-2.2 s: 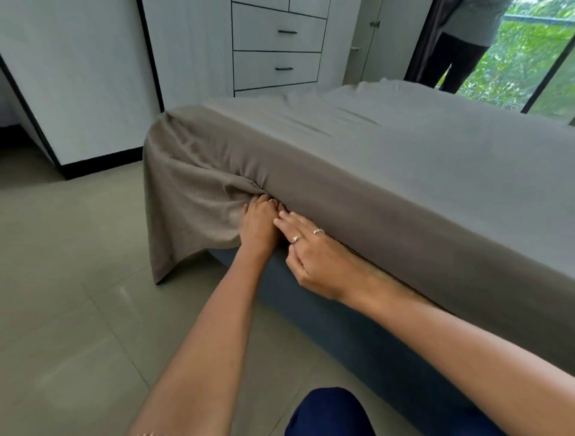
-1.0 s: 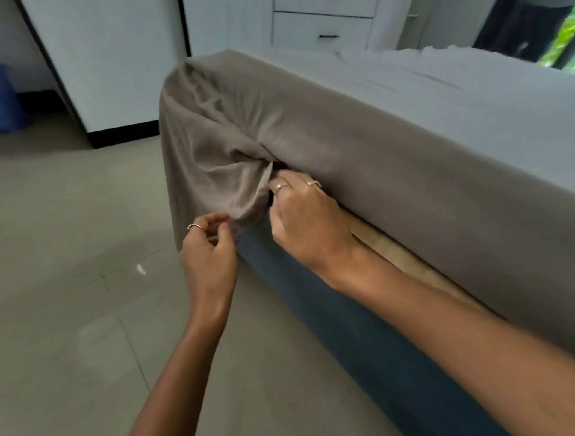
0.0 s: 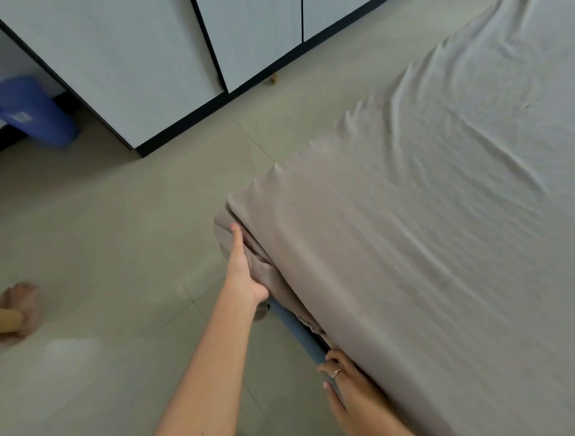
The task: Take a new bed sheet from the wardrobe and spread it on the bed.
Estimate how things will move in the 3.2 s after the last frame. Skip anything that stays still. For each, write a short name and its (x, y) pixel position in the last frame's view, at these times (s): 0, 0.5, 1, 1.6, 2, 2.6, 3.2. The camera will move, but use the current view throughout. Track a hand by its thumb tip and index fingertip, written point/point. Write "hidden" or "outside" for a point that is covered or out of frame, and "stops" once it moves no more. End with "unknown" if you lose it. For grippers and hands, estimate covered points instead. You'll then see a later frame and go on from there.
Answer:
taupe bed sheet: (440, 243) (446, 215) (414, 272) (423, 285) (412, 275) (424, 256) (390, 230)
left hand: (241, 219)/(270, 232) (250, 201)/(248, 163) (216, 177)/(205, 211) (291, 288)/(296, 288) (286, 291)/(292, 280) (276, 258)/(282, 263) (253, 185)/(284, 213)
right hand: (321, 384)/(316, 379) (278, 317)/(282, 304) (301, 341)/(307, 333) (328, 325)/(327, 315) (353, 331)/(338, 307) (326, 321)/(322, 307) (318, 289)/(294, 250)

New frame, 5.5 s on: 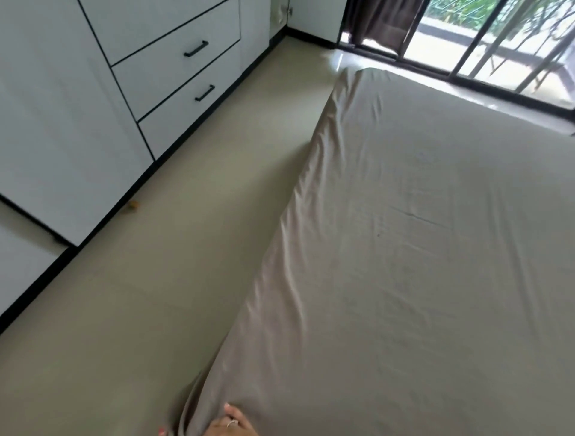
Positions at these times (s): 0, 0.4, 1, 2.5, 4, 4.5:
taupe bed sheet: hidden hidden hidden (360, 273) (360, 334) (349, 336)

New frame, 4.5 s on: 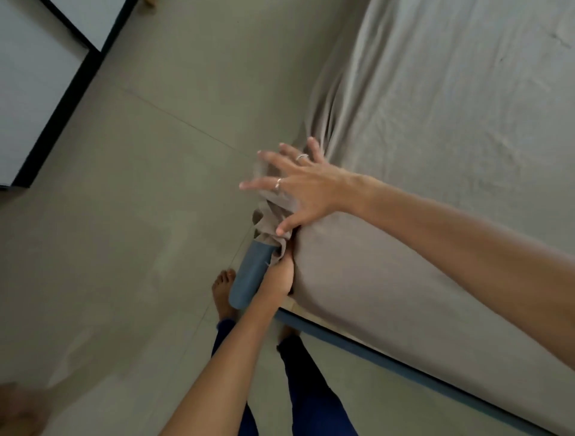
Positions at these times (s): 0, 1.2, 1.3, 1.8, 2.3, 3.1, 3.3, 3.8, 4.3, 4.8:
taupe bed sheet: (458, 162) (502, 153) (500, 158) (468, 160) (470, 166) (451, 155) (439, 153) (460, 110) (468, 136) (489, 106)
left hand: (289, 240)/(292, 249) (250, 206)/(253, 210) (264, 167)/(270, 177) (317, 144)/(315, 141) (333, 131)/(348, 135) (328, 54)/(301, 62) (339, 75)/(335, 113) (383, 48)/(376, 48) (387, 50)/(381, 54) (403, 4)/(402, 13)
right hand: (278, 230)/(251, 185) (301, 216)/(307, 224) (315, 210)/(311, 210) (297, 184)/(316, 161) (287, 184)/(315, 169) (280, 135)/(298, 128) (308, 133)/(317, 130) (334, 106)/(364, 74) (358, 48)/(370, 83) (371, 28)/(380, 41)

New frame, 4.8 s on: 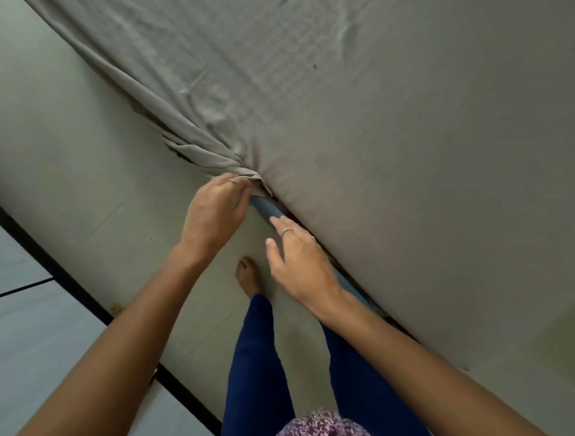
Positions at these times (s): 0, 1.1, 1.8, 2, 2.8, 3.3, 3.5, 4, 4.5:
taupe bed sheet: (386, 144) (312, 78) (268, 24) (276, 28) outside outside outside outside outside
left hand: (247, 186)/(250, 181) (208, 130)/(206, 132) (110, 79)/(113, 71) (126, 103)/(151, 133) (115, 36)/(123, 40) (42, 10)/(98, 36) outside/(68, 4) outside outside/(56, 16)
right hand: (270, 239)/(273, 216) (207, 140)/(238, 168) (145, 128)/(146, 115) (184, 142)/(177, 137) (127, 53)/(161, 103) (97, 44)/(101, 30) outside outside/(89, 10) (23, 5)/outside

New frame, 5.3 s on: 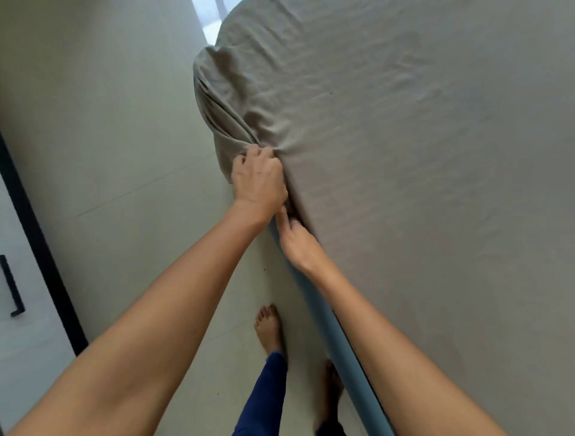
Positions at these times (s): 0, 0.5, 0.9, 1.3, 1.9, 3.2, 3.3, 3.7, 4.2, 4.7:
taupe bed sheet: (413, 180) (410, 151) (401, 138) (395, 116) (400, 89) (499, 108) (516, 110) (506, 156) (535, 146) (552, 129)
left hand: (276, 175)/(271, 167) (211, 161)/(230, 183) (213, 115)/(212, 110) (197, 52)/(205, 56) (208, 55)/(210, 71) outside/(234, 17) (256, 4)/(234, 21) (241, 32)/(212, 41) (238, 25)/(214, 35) (226, 25)/(206, 29)
right hand: (273, 208)/(282, 228) (263, 220)/(266, 203) (238, 176)/(240, 145) (226, 103)/(242, 136) (212, 90)/(221, 74) (200, 73)/(228, 50) (200, 76)/(223, 56) (214, 81)/(232, 73) (247, 129)/(255, 116) (237, 130)/(245, 110)

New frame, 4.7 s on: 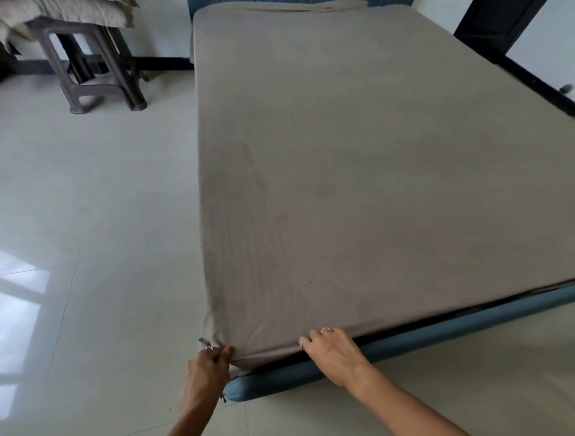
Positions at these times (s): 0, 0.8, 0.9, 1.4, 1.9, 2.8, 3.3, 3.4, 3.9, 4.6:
taupe bed sheet: (359, 171) (364, 171) (364, 171) (331, 174) (331, 174) (331, 174) (330, 196) (318, 208) (295, 196) (303, 208)
left hand: (227, 349)/(227, 370) (220, 334)/(222, 345) (221, 338)/(221, 349) (227, 252)/(211, 246) (186, 230)/(184, 220) (240, 251)/(261, 241) (235, 249)/(256, 246) (234, 250)/(256, 247) (208, 272)/(233, 272) (220, 333)/(235, 344)
right hand: (329, 360)/(313, 348) (386, 351)/(366, 334) (380, 337)/(358, 328) (290, 279)/(298, 287) (171, 326)/(177, 297) (260, 304)/(284, 312) (257, 346)/(276, 359) (247, 344)/(267, 358) (207, 334)/(237, 351) (223, 345)/(238, 357)

